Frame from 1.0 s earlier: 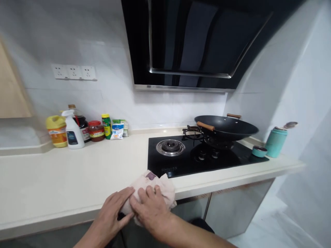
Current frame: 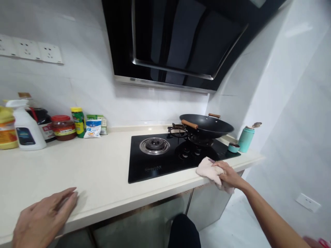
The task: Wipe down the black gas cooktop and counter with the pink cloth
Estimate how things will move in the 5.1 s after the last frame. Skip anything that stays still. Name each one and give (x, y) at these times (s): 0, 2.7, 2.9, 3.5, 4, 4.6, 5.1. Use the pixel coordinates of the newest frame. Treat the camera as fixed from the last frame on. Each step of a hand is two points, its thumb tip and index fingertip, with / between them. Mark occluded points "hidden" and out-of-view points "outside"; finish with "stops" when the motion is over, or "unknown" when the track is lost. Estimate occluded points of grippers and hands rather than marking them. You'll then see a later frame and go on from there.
pink cloth with purple patch: (213, 172) (135, 142) (132, 147) (160, 154) (172, 149) (164, 138) (140, 141)
left hand: (69, 197)/(75, 194) (116, 157)/(118, 157) (114, 158)/(116, 160) (113, 159)/(115, 161) (115, 161)/(117, 163) (121, 162)/(123, 165) (118, 161)/(121, 163)
right hand: (220, 177)/(212, 168) (127, 145)/(131, 142) (124, 149)/(129, 146) (158, 155)/(159, 154) (168, 148)/(168, 145) (162, 139)/(161, 137) (140, 142)/(137, 141)

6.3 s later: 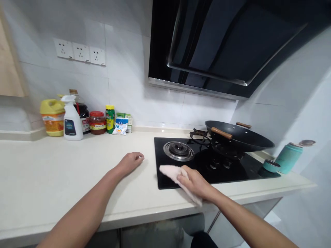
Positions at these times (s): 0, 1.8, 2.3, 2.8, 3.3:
pink cloth with purple patch: (178, 179) (193, 169) (195, 150) (174, 140) (155, 142)
left hand: (143, 158)/(144, 159) (145, 160)/(145, 162) (148, 165)/(149, 167) (153, 167)/(152, 171) (147, 161)/(147, 163)
right hand: (178, 176)/(179, 176) (190, 165)/(192, 157) (193, 146)/(195, 144) (174, 140)/(175, 138) (153, 144)/(154, 140)

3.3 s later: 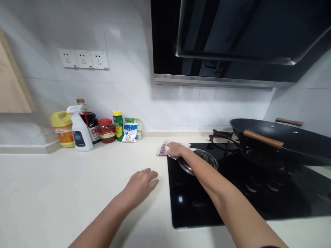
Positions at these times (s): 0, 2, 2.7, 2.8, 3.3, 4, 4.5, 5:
pink cloth with purple patch: (168, 149) (196, 145) (174, 149) (172, 153) (188, 200) (213, 195) (210, 207) (223, 185)
left hand: (157, 179)/(158, 181) (158, 183)/(160, 184) (155, 177)/(156, 179) (154, 176)/(155, 178) (152, 176)/(153, 176) (135, 218)/(135, 210) stops
right hand: (166, 152)/(166, 146) (193, 145)/(194, 141) (166, 154)/(168, 150) (164, 159)/(164, 154) (182, 215)/(177, 206) (225, 174)/(209, 171) (208, 191)/(206, 174) (210, 180)/(208, 170)

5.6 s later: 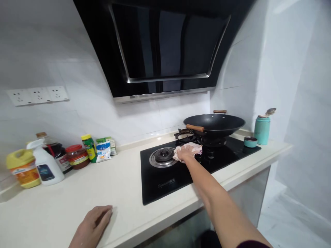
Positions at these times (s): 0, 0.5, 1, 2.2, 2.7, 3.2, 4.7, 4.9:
pink cloth with purple patch: (187, 151) (189, 173) (215, 178) (219, 173) (228, 157) (211, 151) (190, 148) (181, 160)
right hand: (178, 149)/(183, 147) (183, 173)/(180, 168) (216, 176)/(210, 173) (207, 176)/(203, 165) (218, 153)/(216, 152) (198, 150)/(199, 148) (184, 155)/(186, 151) (175, 165)/(178, 163)

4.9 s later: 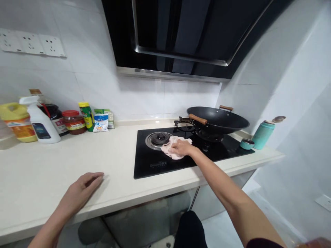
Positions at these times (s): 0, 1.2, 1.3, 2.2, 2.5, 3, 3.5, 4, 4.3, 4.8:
pink cloth with purple patch: (176, 147) (228, 157) (220, 160) (107, 207) (150, 172) (146, 156) (106, 201) (194, 171) (226, 162) (227, 163)
left hand: (103, 179)/(103, 177) (101, 177)/(102, 175) (101, 177)/(102, 175) (101, 180)/(104, 178) (100, 183)/(104, 181) (98, 183)/(102, 176) (92, 177)/(96, 174) (98, 176)/(98, 175) (99, 177)/(99, 176) (102, 178)/(100, 176)
right hand: (169, 150)/(172, 149) (227, 159)/(231, 153) unknown

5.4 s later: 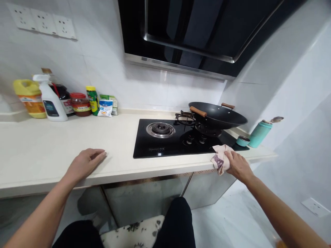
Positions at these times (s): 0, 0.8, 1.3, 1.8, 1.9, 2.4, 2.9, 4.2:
pink cloth with purple patch: (222, 158) (132, 175) (126, 175) (169, 169) (176, 170) (121, 177) (0, 189) (90, 178)
left hand: (106, 155)/(104, 154) (115, 168)/(114, 154) (127, 189)/(131, 170) (177, 174)/(180, 165) (183, 174)/(187, 164) (123, 191)/(129, 177) outside/(3, 181) (86, 194)/(93, 171)
right hand: (227, 167)/(224, 153) (137, 177)/(134, 166) (151, 169)/(146, 156) (189, 152)/(187, 151) (191, 152)/(188, 151) (188, 155)/(188, 153) (186, 156)/(187, 152) (186, 156)/(187, 152)

